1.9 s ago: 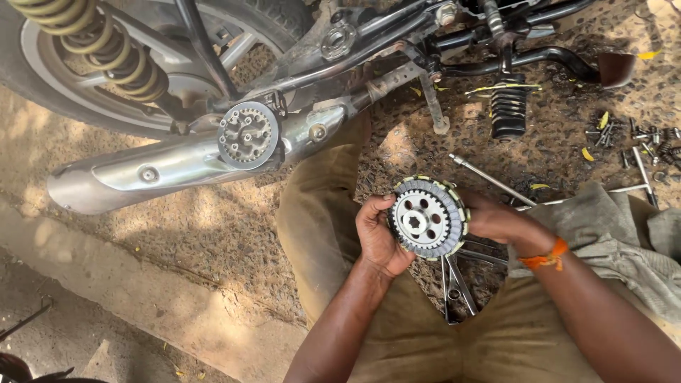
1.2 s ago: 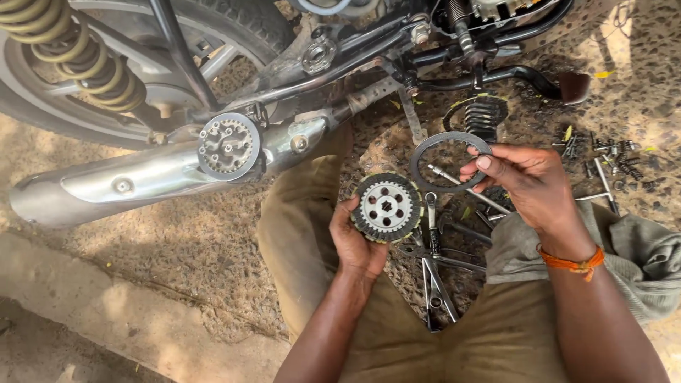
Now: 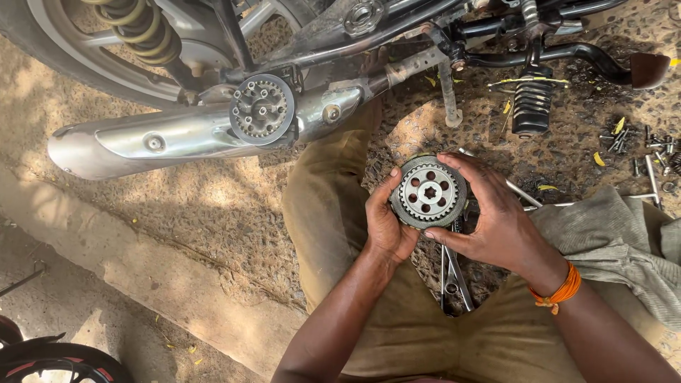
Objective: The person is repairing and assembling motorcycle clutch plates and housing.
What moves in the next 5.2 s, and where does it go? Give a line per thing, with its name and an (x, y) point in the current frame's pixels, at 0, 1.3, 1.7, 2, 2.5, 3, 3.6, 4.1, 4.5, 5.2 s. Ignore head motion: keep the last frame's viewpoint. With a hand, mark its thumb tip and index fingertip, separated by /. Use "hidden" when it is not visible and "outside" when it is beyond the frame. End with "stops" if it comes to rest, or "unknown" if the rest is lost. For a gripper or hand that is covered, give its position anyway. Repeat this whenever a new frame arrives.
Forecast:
clutch hub with stacked plates: (429, 194) (436, 200) (445, 201) (460, 214) (447, 217) (447, 218) (447, 233) (441, 233) (444, 237) (452, 228)
friction ring with yellow-green tabs: (529, 82) (436, 201) (446, 202) (460, 215) hidden hidden hidden hidden hidden hidden
left hand: (393, 171)/(420, 167) (397, 176)/(427, 177) (421, 203)/(433, 183) (433, 235)/(439, 157) (456, 245)/(452, 182) (461, 245)/(452, 177) (453, 248)/(455, 176) (420, 202)/(457, 179) (436, 232)/(456, 182) (472, 264)/(446, 182)
right hand: (428, 233)/(445, 155) (463, 183)/(461, 169) (474, 179)/(463, 163) (486, 181)/(475, 163) (468, 210)/(471, 186) (449, 226)/(444, 200) (446, 234)/(438, 195) (434, 245)/(440, 205) (447, 235)/(451, 202) (453, 240)/(454, 208)

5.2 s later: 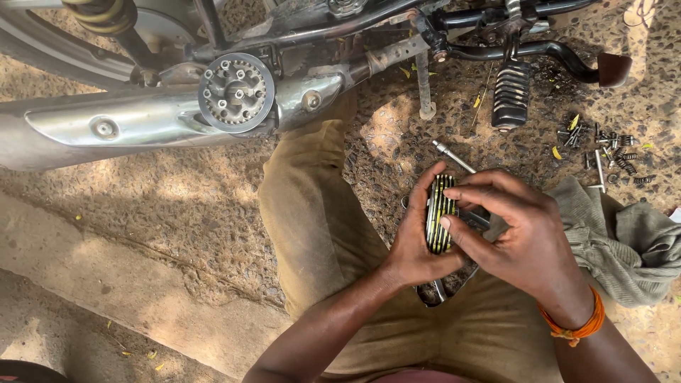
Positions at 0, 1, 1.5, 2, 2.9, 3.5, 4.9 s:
clutch hub with stacked plates: (444, 214) (445, 235) (451, 235) (455, 229) (438, 222) (433, 205) (430, 212)
left hand: (461, 249)/(437, 166) (485, 269)/(445, 184) (484, 265)/(446, 184) (478, 252)/(449, 180) (469, 240)/(452, 187) (447, 211)/(442, 162) (413, 187)/(442, 177)
right hand: (447, 225)/(450, 193) (466, 213)/(460, 194) (448, 243)/(456, 214) (456, 242)/(457, 210) (466, 216)/(457, 195) (453, 236)/(466, 194) (428, 253)/(444, 181)

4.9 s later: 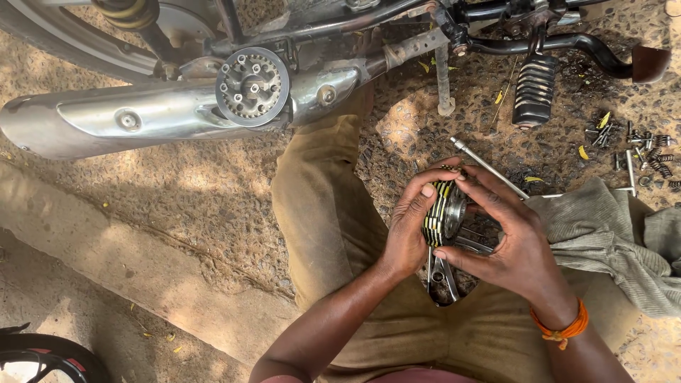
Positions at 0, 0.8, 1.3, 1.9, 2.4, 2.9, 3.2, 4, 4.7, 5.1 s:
clutch hub with stacked plates: (444, 212) (412, 187) (420, 191) (423, 198) (422, 189) (431, 186) (443, 192) (437, 193) (466, 181) (489, 196)
silver clutch pressure plate: (252, 86) (252, 86) (252, 86) (263, 94) (411, 75) (446, 181) (448, 188) (436, 189) hidden hidden
left hand: (427, 187)/(457, 177) (383, 160)/(413, 151) (381, 164)/(414, 143) (394, 176)/(418, 159) (376, 174)/(413, 142) (376, 154)/(427, 145) (392, 159)/(443, 161) (404, 184)/(442, 157) (442, 174)/(447, 154) (470, 177)/(478, 172)
right hand: (441, 253)/(459, 181) (345, 188)/(345, 131) (259, 126)/(235, 69) (261, 114)/(266, 103) (449, 69)/(438, 70) (487, 155)/(473, 155) (463, 161)/(457, 149) (484, 183)/(476, 169) (476, 216)/(497, 179) (486, 248)/(495, 229)

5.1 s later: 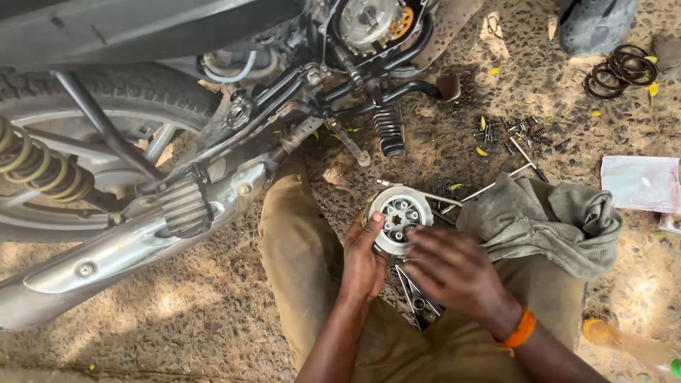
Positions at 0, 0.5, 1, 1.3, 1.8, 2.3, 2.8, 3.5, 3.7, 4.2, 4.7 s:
clutch hub with stacked plates: (399, 220) (435, 212) (446, 200) (450, 204) (470, 187) (443, 141) (405, 134) (409, 141) (406, 143) (397, 132) (386, 128)
left hand: (374, 212)/(385, 203) (416, 220)/(407, 190) (453, 208)/(436, 185) (451, 196)/(431, 174) (460, 166)/(461, 156) (440, 103)/(439, 98) (401, 78)/(410, 79) (397, 93)/(403, 96) (395, 93)/(403, 95) (382, 86)/(397, 100) (366, 84)/(387, 98)
right hand: (414, 265)/(409, 248) (457, 227)/(452, 192) (454, 224)/(455, 187) (449, 224)/(467, 186) (468, 209)/(491, 182) (450, 158)/(484, 122) (417, 111)/(407, 98) (402, 129)/(402, 109) (404, 129)/(402, 111) (401, 163)/(395, 140) (408, 170)/(396, 139)

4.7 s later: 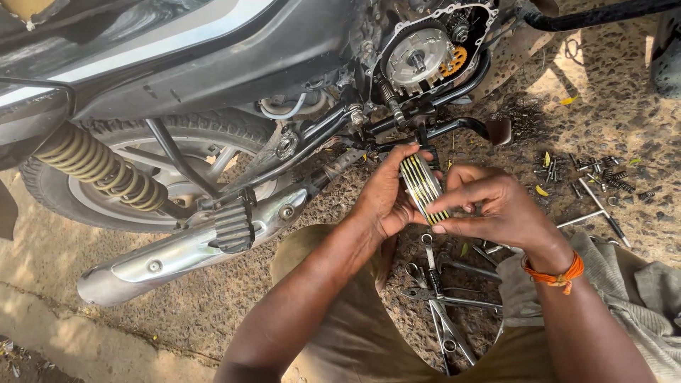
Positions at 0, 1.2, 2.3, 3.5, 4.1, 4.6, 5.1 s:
clutch hub with stacked plates: (424, 189) (460, 168) (404, 233) hidden hidden hidden hidden
left hand: (409, 144)/(429, 155) (429, 177)/(424, 160) (390, 226)/(382, 218) unknown
right hand: (440, 235)/(431, 205) (495, 179)/(481, 145) (572, 205)/(577, 201) (550, 182)/(547, 181) (547, 193)/(550, 199) (535, 189)/(551, 198) (568, 193)/(573, 197)

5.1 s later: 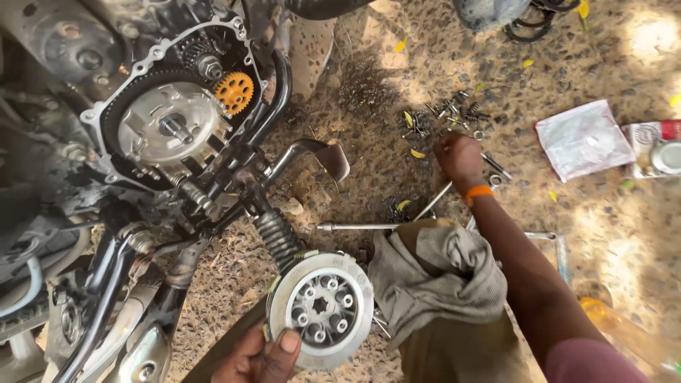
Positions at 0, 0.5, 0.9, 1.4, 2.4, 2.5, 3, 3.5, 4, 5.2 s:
clutch hub with stacked plates: hidden (343, 268) (331, 233) (328, 234) (326, 238) (325, 241) (344, 279) (347, 283) (359, 277) (358, 284)
grey cloth rag: (436, 279) (436, 279) (426, 271) (437, 271) (438, 278) (440, 283) (456, 297) (457, 309) stops
small metal washer: hidden (538, 218) hidden hidden hidden hidden hidden (551, 274) (519, 265) (348, 318)
right hand: (436, 145)/(443, 146) (546, 220)/(537, 215) (461, 283)/(455, 257) (500, 295)/(478, 261) (483, 280)/(484, 259) (486, 276)/(486, 259) (505, 286)/(508, 271) (550, 262)/(528, 250) (544, 268)/(530, 254) (370, 326)/(358, 313)

